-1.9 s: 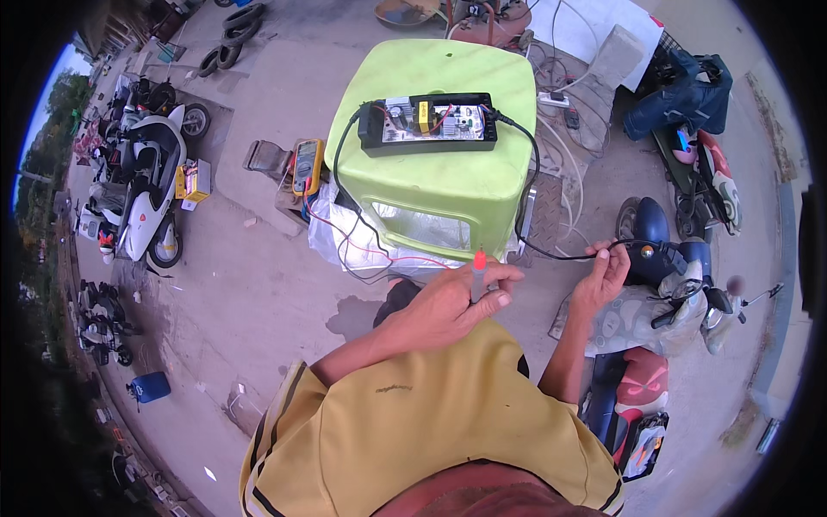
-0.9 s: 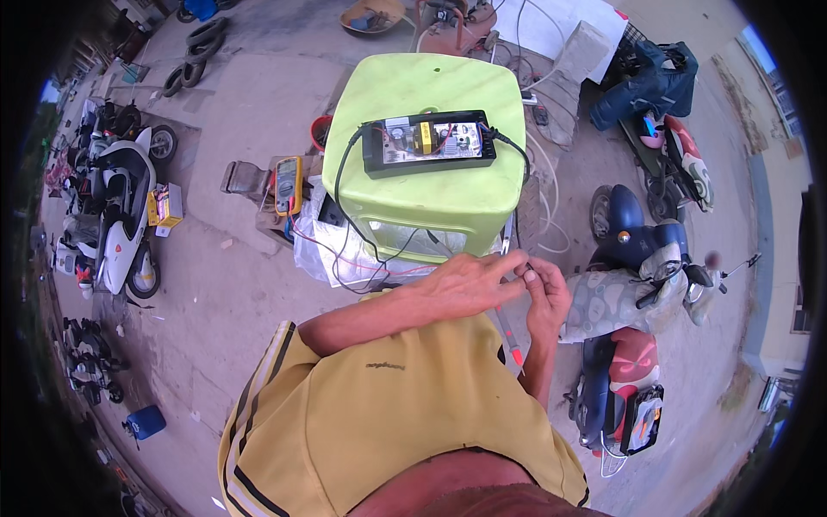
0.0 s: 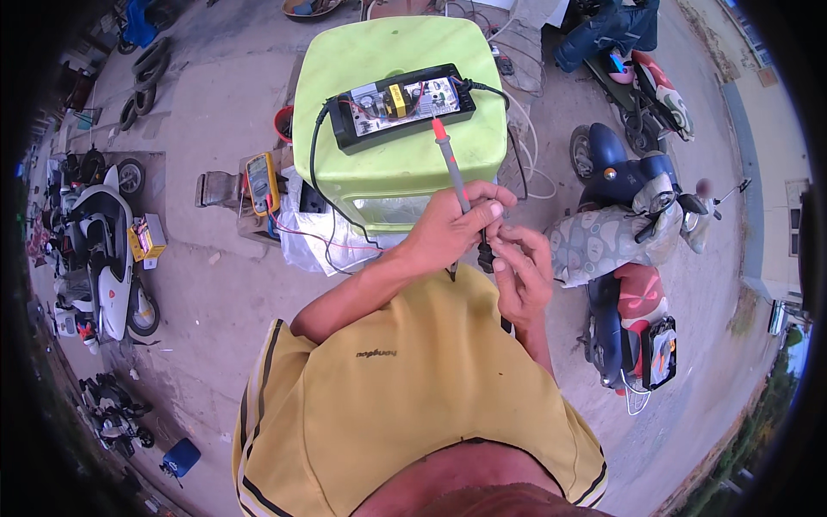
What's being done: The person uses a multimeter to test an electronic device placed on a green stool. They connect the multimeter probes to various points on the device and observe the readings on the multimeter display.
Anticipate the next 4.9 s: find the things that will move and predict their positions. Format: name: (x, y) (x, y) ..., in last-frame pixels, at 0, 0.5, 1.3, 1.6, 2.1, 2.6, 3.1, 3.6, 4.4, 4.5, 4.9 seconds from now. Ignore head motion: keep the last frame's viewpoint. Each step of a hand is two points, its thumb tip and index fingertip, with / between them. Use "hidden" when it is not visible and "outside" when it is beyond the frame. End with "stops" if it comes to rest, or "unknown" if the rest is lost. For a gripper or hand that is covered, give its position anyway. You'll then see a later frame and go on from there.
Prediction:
red-tipped multimeter probe: (454, 171) (459, 177) (432, 184) (448, 207) (500, 217) (486, 214) (478, 209) (484, 209) (487, 213) (492, 207) (504, 201)
black-tipped multimeter probe: hidden hidden hidden hidden hidden hidden hidden (376, 240) (381, 222) (382, 211) (384, 223)
black charger output plug with cable: (486, 256) (475, 270) (519, 218) (503, 212) (497, 228) (473, 210) (474, 202) (473, 212) (459, 212) (458, 207) (465, 204)
left hand: (498, 204)/(512, 204) (501, 211)/(514, 208) (487, 214)/(487, 200) (491, 234)/(484, 204) (479, 248)/(465, 214) (440, 233)/(433, 204) (430, 211)/(438, 189) (417, 234)/(425, 218) (411, 226)/(416, 221) (416, 216)/(419, 213) (455, 267)/(426, 227)
right hand: (497, 257)/(497, 239) (483, 267)/(504, 231) (514, 224)/(523, 211) (502, 223)/(507, 208) (494, 232)/(499, 213) (481, 220)/(483, 208) (479, 213)/(476, 200) (481, 218)/(481, 201) (479, 217)/(480, 200) (480, 215)/(482, 198) (484, 213)/(489, 195)

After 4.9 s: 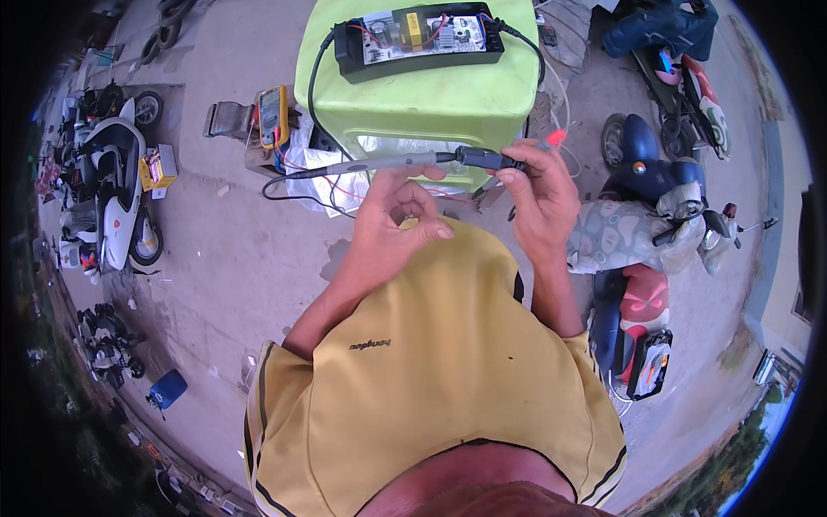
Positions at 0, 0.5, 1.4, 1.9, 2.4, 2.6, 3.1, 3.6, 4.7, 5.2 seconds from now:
red-tipped multimeter probe: (523, 163) (537, 148) (562, 62) (555, 58) (548, 53) (540, 49) (541, 39) (557, 37) (555, 51) (563, 63)
black-tipped multimeter probe: (384, 163) (339, 202) (300, 207) (309, 183) (313, 177) (314, 173) (323, 163) (341, 145) (323, 143) (361, 140)
black charger output plug with cable: (479, 158) (435, 181) (404, 198) (406, 171) (409, 162) (410, 161) (414, 148) (421, 135) (414, 137) (431, 139)
left hand: (455, 224)/(431, 175) (419, 197)/(414, 163) (376, 220)/(377, 196) (377, 189)/(380, 170) (373, 174)/(386, 162) (379, 169)/(393, 158) (389, 154)/(406, 144) (396, 141)/(409, 125) (380, 137)/(394, 127) (409, 142)/(422, 128)
right hand: (499, 171)/(507, 152) (528, 160)/(547, 121) (524, 41)/(518, 48) (511, 41)/(512, 49) (502, 38)/(508, 46) (497, 37)/(505, 43) (502, 28)/(506, 37) (520, 22)/(523, 33) (516, 33)/(516, 45) (543, 44)/(534, 57)

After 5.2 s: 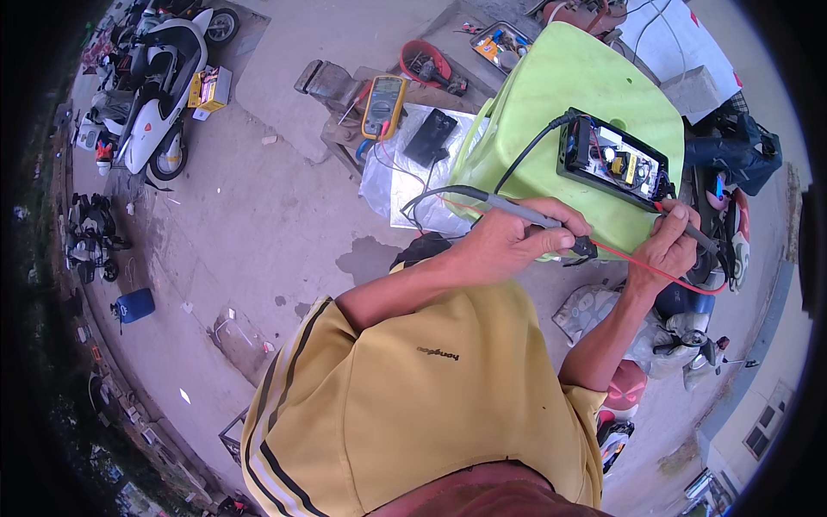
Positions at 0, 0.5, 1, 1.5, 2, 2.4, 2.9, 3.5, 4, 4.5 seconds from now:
red-tipped multimeter probe: (685, 226) (694, 222) (690, 233) (684, 224) (682, 243) (598, 275) (601, 280) (603, 282) (664, 283) (685, 226)
black-tipped multimeter probe: (519, 211) (520, 210) (501, 203) (497, 205) (501, 203) (499, 219) (498, 247) (495, 249) (488, 238) (491, 227)
black charger output plug with cable: (583, 246) (583, 245) (577, 239) (571, 241) (576, 241) (581, 250) (578, 263) (579, 259) (578, 262) (574, 256)
left hand: (565, 238)/(578, 231) (569, 240)/(582, 231) (554, 229)/(565, 221) (552, 229)/(559, 222) (559, 226)/(566, 219) (562, 243)/(563, 225) (550, 267)/(548, 244) (552, 269)/(553, 249) (542, 256)/(537, 243) (541, 249)/(537, 234)
right hand: (682, 207)/(666, 205) (686, 201)/(670, 201) (680, 204)/(667, 202) (675, 197)/(664, 196) (670, 214)/(670, 205) (568, 264)/(599, 234) (566, 271)/(588, 249) (569, 269)/(590, 249) (633, 263)/(654, 234) (671, 195)/(658, 200)

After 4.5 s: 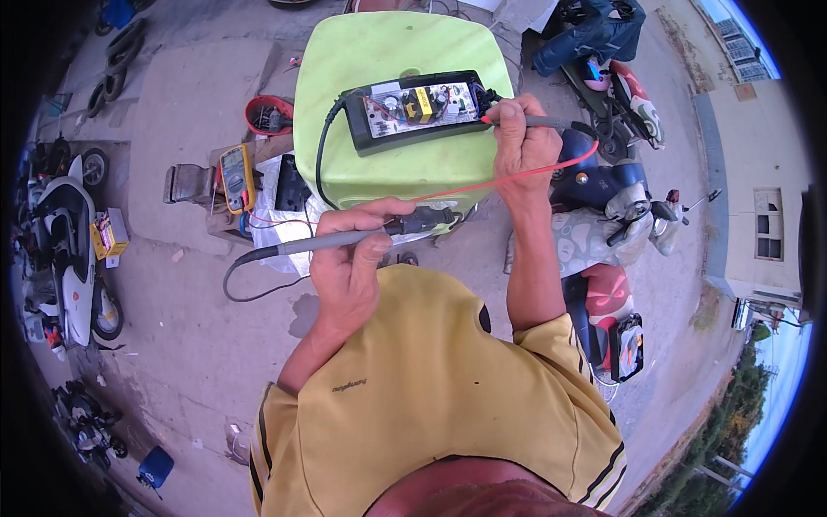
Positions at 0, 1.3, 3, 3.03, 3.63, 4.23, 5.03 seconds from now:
red-tipped multimeter probe: (538, 121) (541, 109) (524, 111) (525, 111) (529, 180) (467, 228) (471, 230)
black-tipped multimeter probe: (324, 242) (365, 202) (355, 209) (355, 209) (322, 213) (347, 254) (335, 233)
black charger output plug with cable: (420, 221) (437, 209) (429, 217) (429, 217) (415, 210) (434, 226) (429, 225)
left hand: (381, 233)/(373, 222) (413, 211)/(400, 199) (404, 217)/(395, 204) (403, 216)/(394, 204) (380, 211)/(375, 202) (410, 246)/(406, 224) (399, 229)/(394, 210)
right hand: (501, 103)/(496, 116) (505, 91)/(506, 103) (498, 95)/(495, 105) (498, 94)/(495, 104) (484, 164)/(499, 133) (428, 241)/(435, 202) (434, 242)/(436, 209)

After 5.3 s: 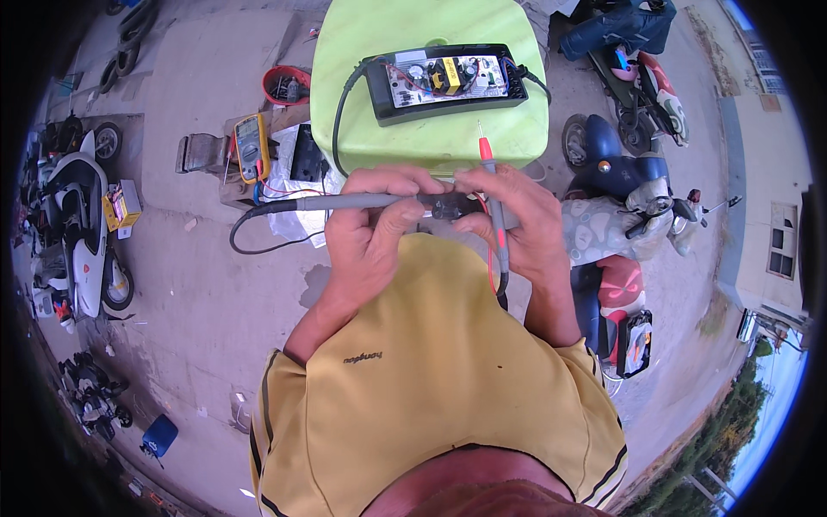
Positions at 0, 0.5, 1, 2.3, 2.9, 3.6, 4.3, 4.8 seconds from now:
red-tipped multimeter probe: (495, 207) (568, 115) (562, 106) (554, 105) (531, 72) (553, 76) (565, 86) (571, 88)
black-tipped multimeter probe: (349, 202) (349, 190) (350, 139) (371, 127) (374, 128) (412, 112) stops
black charger output plug with cable: (448, 206) (458, 211) (448, 162) (457, 160) (456, 160) (462, 162) stops
left hand: (416, 201)/(407, 186) (416, 197)/(411, 183) (412, 142)/(408, 134) (430, 136)/(423, 129) (430, 140)/(428, 132) (451, 139)/(444, 131) stops
right hand: (459, 222)/(462, 169) (540, 96)/(529, 88) (537, 85)/(528, 89) (520, 87)/(521, 92) (502, 73)/(513, 76) (528, 65)/(528, 60) (536, 71)/(543, 77) (542, 72)/(543, 76)

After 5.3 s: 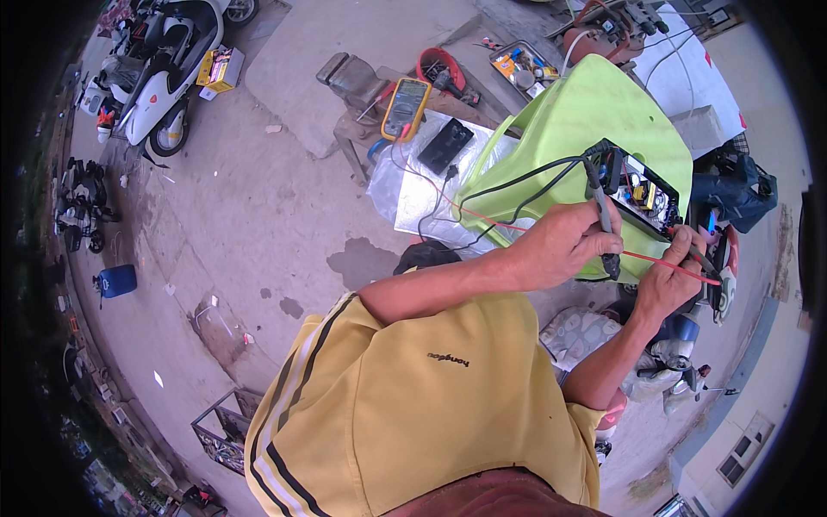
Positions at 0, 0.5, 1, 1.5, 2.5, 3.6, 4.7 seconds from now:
red-tipped multimeter probe: (693, 251) (689, 275) (635, 297) (619, 304) (627, 308) (692, 260) (686, 245)
black-tipped multimeter probe: (600, 202) (573, 197) (551, 192) (540, 199) (529, 241) (530, 235) (548, 218)
black charger output plug with cable: (611, 264) (613, 261) (607, 257) (594, 254) (600, 266) (612, 274) (621, 265)
left hand: (613, 244)/(610, 238) (607, 236)/(605, 228) (595, 226)/(592, 216) (583, 231)/(580, 215) (559, 257)/(579, 238) (582, 262)/(589, 248) (599, 251)/(603, 242)
right hand: (686, 228)/(681, 227) (688, 251)/(671, 244) (617, 277)/(639, 261) (609, 274)/(627, 271) (617, 282)/(627, 273) (680, 244)/(674, 240) (670, 229)/(667, 228)

